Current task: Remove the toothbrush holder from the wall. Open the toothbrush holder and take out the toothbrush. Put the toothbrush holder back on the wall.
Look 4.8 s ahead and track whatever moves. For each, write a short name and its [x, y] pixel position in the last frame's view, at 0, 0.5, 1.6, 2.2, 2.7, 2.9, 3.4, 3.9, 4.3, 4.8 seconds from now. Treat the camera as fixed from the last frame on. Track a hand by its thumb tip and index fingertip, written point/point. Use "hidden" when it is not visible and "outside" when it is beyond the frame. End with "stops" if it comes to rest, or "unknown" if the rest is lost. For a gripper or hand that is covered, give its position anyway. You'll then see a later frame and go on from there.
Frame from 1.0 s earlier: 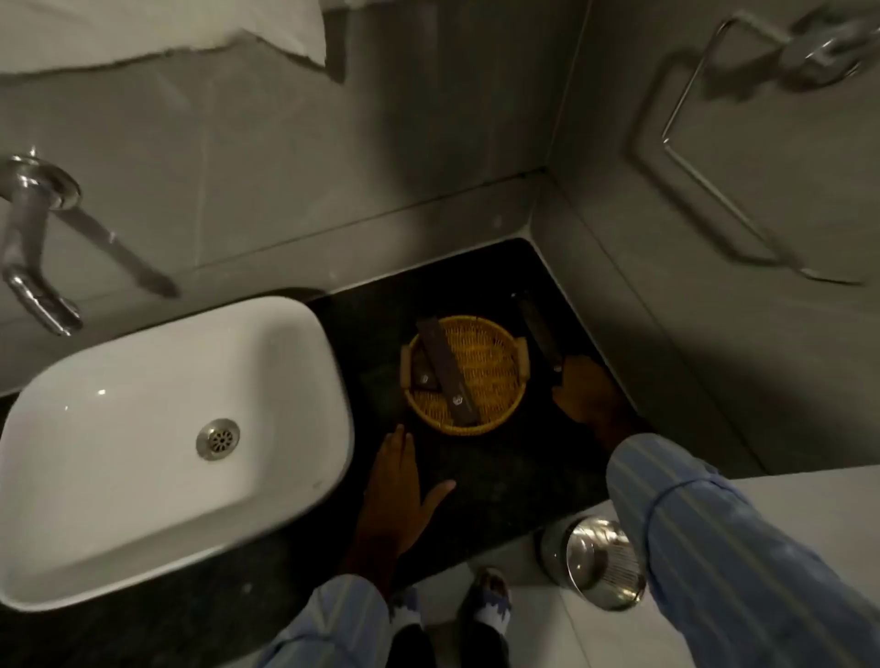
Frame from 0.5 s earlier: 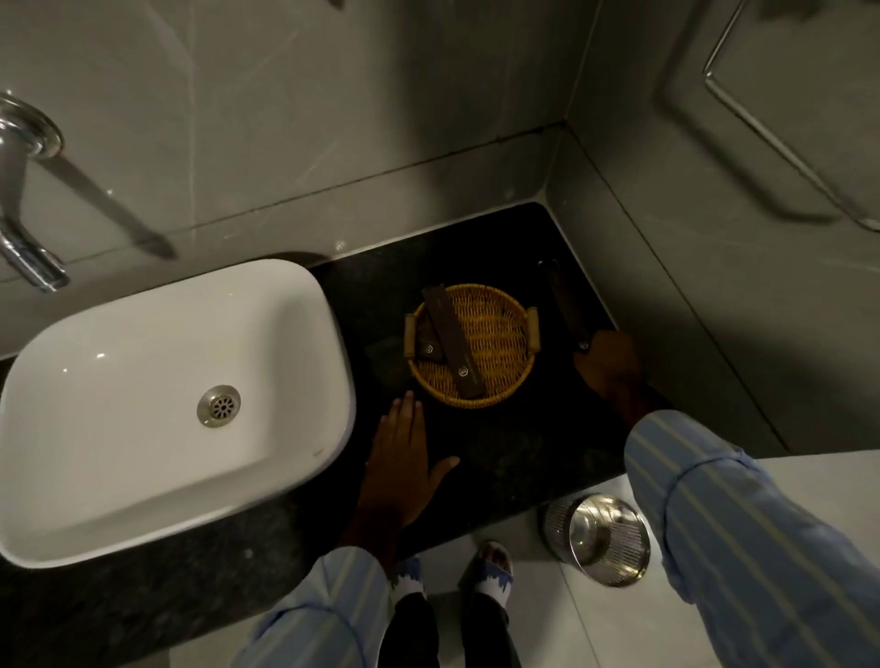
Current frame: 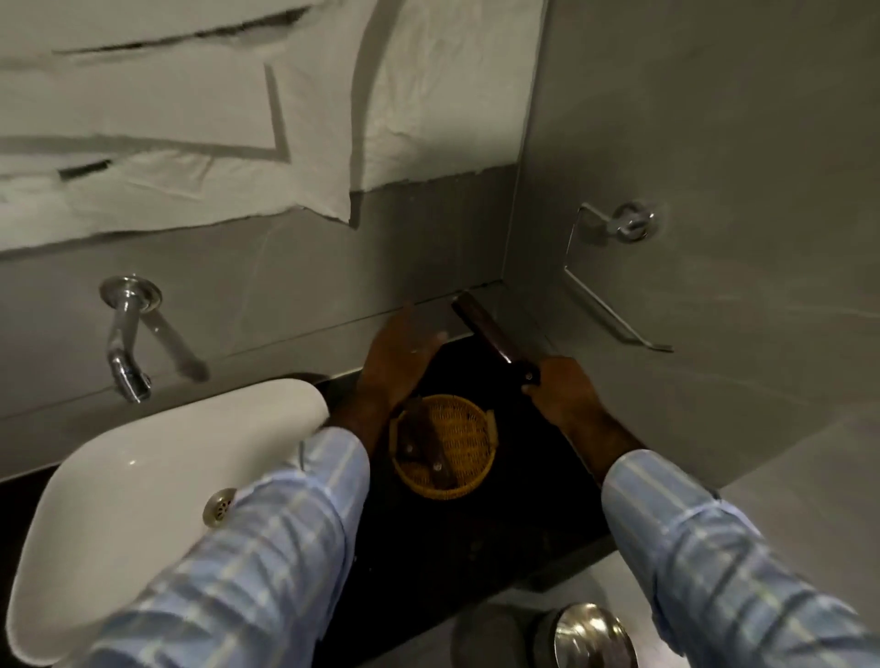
long brown toothbrush box: [495, 337] [502, 264] [508, 219] [524, 189] [499, 125] [520, 135] [576, 80] [568, 189] [557, 369] [597, 569]
white toothbrush: hidden hidden hidden hidden hidden [448, 274] [459, 247] [451, 244] [483, 374] [566, 547]
small white and blue toothpaste tube: hidden hidden hidden hidden [441, 253] [458, 242] [462, 226] [433, 265] [469, 389] [548, 555]
left hand: [443, 335]/[411, 311] [445, 219]/[448, 220] [456, 175]/[457, 177] [428, 220]/[425, 202] [432, 226]/[450, 226] [458, 244]/[473, 241] [457, 250]/[454, 249] [441, 284]/[443, 288] [482, 400]/[481, 408] [552, 573]/[549, 570]
right hand: [525, 385]/[537, 376] [553, 316]/[555, 311] [557, 271]/[571, 250] [510, 182]/[504, 187] [487, 132]/[489, 131] [508, 134]/[522, 143] [574, 63]/[567, 83] [572, 192]/[564, 227] [562, 398]/[559, 412] [625, 583]/[625, 600]

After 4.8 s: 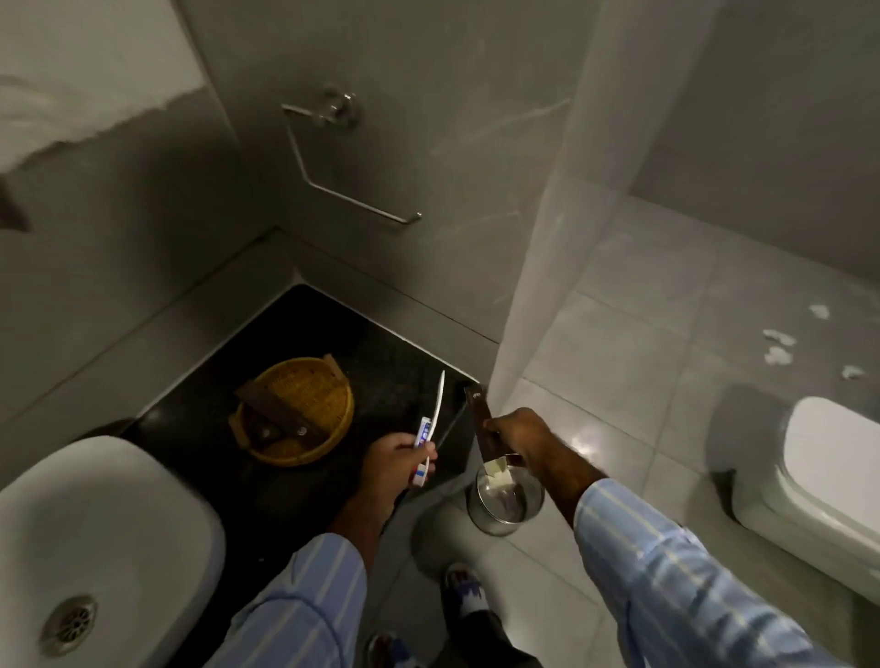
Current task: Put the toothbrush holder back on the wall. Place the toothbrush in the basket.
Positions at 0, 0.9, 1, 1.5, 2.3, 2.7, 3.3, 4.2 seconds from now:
long brown toothbrush box: [485, 430] [511, 478] [507, 480] [491, 486] [491, 486] [491, 486] hidden hidden
white toothbrush: [433, 424] [487, 436] [488, 435] [457, 400] [355, 360] [340, 355] [316, 355] [309, 375]
small white and blue toothpaste tube: [422, 439] [475, 450] [475, 446] [421, 395] [273, 363] [286, 379] [296, 390] [302, 398]
left hand: [430, 451]/[429, 451] [481, 459]/[476, 456] [480, 459]/[475, 453] [418, 407]/[417, 396] [261, 358]/[266, 360] [286, 371]/[274, 369] [292, 383]/[289, 375] [290, 385]/[284, 378]
right hand: [484, 422]/[490, 434] [531, 442]/[532, 453] [522, 417]/[516, 438] [449, 395]/[440, 400] [352, 367]/[349, 356] [330, 364]/[333, 359] [306, 352]/[302, 360] [305, 368]/[311, 365]

